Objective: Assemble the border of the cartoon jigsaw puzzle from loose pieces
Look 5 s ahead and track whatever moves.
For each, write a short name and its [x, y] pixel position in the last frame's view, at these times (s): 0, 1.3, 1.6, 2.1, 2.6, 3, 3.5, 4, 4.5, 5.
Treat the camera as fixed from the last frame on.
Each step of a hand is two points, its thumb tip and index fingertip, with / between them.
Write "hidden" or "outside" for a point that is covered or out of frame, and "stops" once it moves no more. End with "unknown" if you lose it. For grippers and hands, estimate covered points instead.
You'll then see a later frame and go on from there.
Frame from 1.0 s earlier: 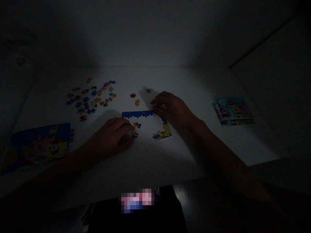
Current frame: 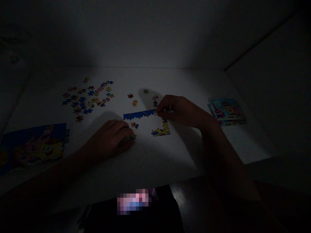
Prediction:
orange and blue puzzle piece: [135, 125] [135, 125] [135, 125] [135, 125] [135, 125] [135, 125] [135, 125] [137, 127] [138, 128] [141, 129]
right hand: [159, 116]/[158, 117] [163, 104]/[156, 101] [161, 104]/[155, 102] [169, 100]/[163, 98] [169, 100]/[163, 99] [164, 102]/[159, 101] [147, 122]/[141, 120] [141, 131]/[136, 131] [142, 131]/[136, 130] [144, 130]/[138, 131]

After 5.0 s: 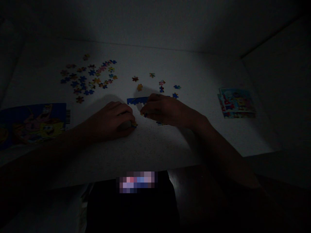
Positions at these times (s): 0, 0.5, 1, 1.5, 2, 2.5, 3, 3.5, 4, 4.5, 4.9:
orange and blue puzzle piece: [144, 115] [145, 117] [146, 118] [146, 123] [139, 121] [138, 122] stops
left hand: [132, 127]/[132, 124] [132, 126]/[132, 123] [132, 126]/[132, 123] [132, 125]/[131, 120] [135, 126]/[133, 120] [134, 126]/[134, 120] [134, 126]/[135, 121] [131, 127]/[137, 127] [130, 125]/[139, 126] [132, 126]/[138, 124] [131, 126]/[136, 125]
right hand: [149, 116]/[141, 117] [148, 119]/[142, 118] [149, 121]/[146, 119] [149, 127]/[148, 124] [143, 125]/[142, 120] [142, 125]/[141, 120] [142, 124]/[140, 121] [167, 93]/[164, 93] [182, 93]/[178, 89] [178, 98]/[175, 93] [176, 99]/[176, 95]

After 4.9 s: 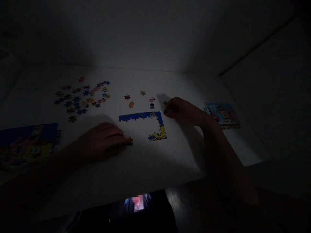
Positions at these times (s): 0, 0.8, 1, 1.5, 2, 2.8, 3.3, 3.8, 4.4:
blue puzzle piece: [166, 112] [142, 133] [138, 138] [137, 138] [135, 141] stops
right hand: [166, 115]/[166, 111] [143, 131]/[141, 133] [140, 135]/[136, 137] [141, 140]/[135, 137] [140, 142]/[134, 140] [138, 143]/[136, 142] [169, 107]/[166, 103] [171, 107]/[166, 103] [170, 104]/[166, 101]

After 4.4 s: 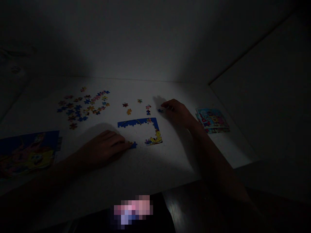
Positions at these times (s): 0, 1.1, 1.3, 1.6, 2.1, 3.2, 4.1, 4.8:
orange and blue puzzle piece: [129, 144] [129, 144] [130, 144] [131, 144] [131, 144] [132, 144] [136, 142] [133, 143]
blue puzzle piece: [133, 146] [134, 145] [134, 145] [135, 145] [135, 145] [136, 145] [141, 142] [139, 143]
dark blue and red puzzle piece: [148, 113] [149, 114] [146, 119] [138, 142] [138, 143] [139, 143] [144, 141] [142, 141]
left hand: [120, 147]/[131, 146] [123, 148]/[131, 146] [123, 148]/[131, 146] [123, 149]/[131, 147] [123, 148]/[131, 147] [124, 149]/[135, 146] [128, 148]/[138, 144] [131, 154]/[137, 150]
right hand: [165, 110]/[160, 108] [150, 116]/[151, 113] [146, 124]/[147, 121] [142, 143]/[138, 143] [140, 142]/[137, 143] [162, 112]/[160, 110] [164, 115]/[160, 112] [161, 115]/[158, 113]

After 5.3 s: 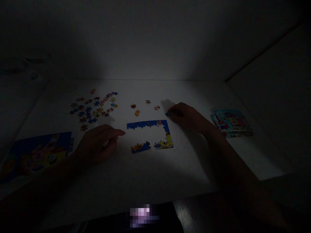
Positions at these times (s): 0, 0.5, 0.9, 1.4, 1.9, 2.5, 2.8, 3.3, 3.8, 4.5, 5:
dark blue and red puzzle piece: [148, 146] [145, 145] [142, 146] [142, 146] [143, 146] stops
blue and teal puzzle piece: [168, 114] [168, 114] [168, 115] [166, 115] [148, 148] [147, 147] [147, 146] [156, 117] [150, 106] [148, 108] [148, 108]
left hand: [115, 137]/[124, 137] [134, 151]/[142, 148] [134, 151]/[140, 149] stops
right hand: [172, 117]/[168, 114] [171, 117]/[168, 115] [170, 118]/[169, 116] [168, 116]/[166, 115] [153, 147]/[147, 150] [151, 146]/[145, 148] [150, 146]/[145, 148] [158, 119]/[156, 118] [153, 108]/[151, 107] [164, 102]/[159, 101] [136, 107]/[133, 101]

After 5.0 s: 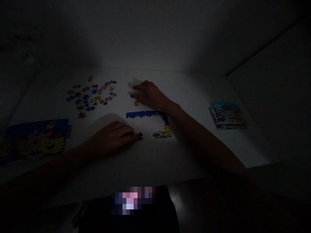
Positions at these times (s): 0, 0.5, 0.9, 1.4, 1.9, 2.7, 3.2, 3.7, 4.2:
dark red puzzle piece: [132, 96] [135, 96] [148, 128] [144, 136] stops
left hand: [132, 140]/[137, 138] [131, 140]/[137, 138] [132, 140]/[137, 139] [132, 140]/[138, 139] [133, 140]/[138, 139] [131, 140]/[144, 137] [133, 140]/[144, 138] [118, 125]/[125, 126] [132, 135]/[130, 136]
right hand: [135, 96]/[132, 91] [136, 97]/[135, 94] [148, 126]/[147, 126] [147, 136]/[142, 138] [146, 135]/[142, 136] [160, 132]/[158, 131] [158, 137]/[156, 134] [166, 105]/[164, 103] [167, 105]/[163, 102]

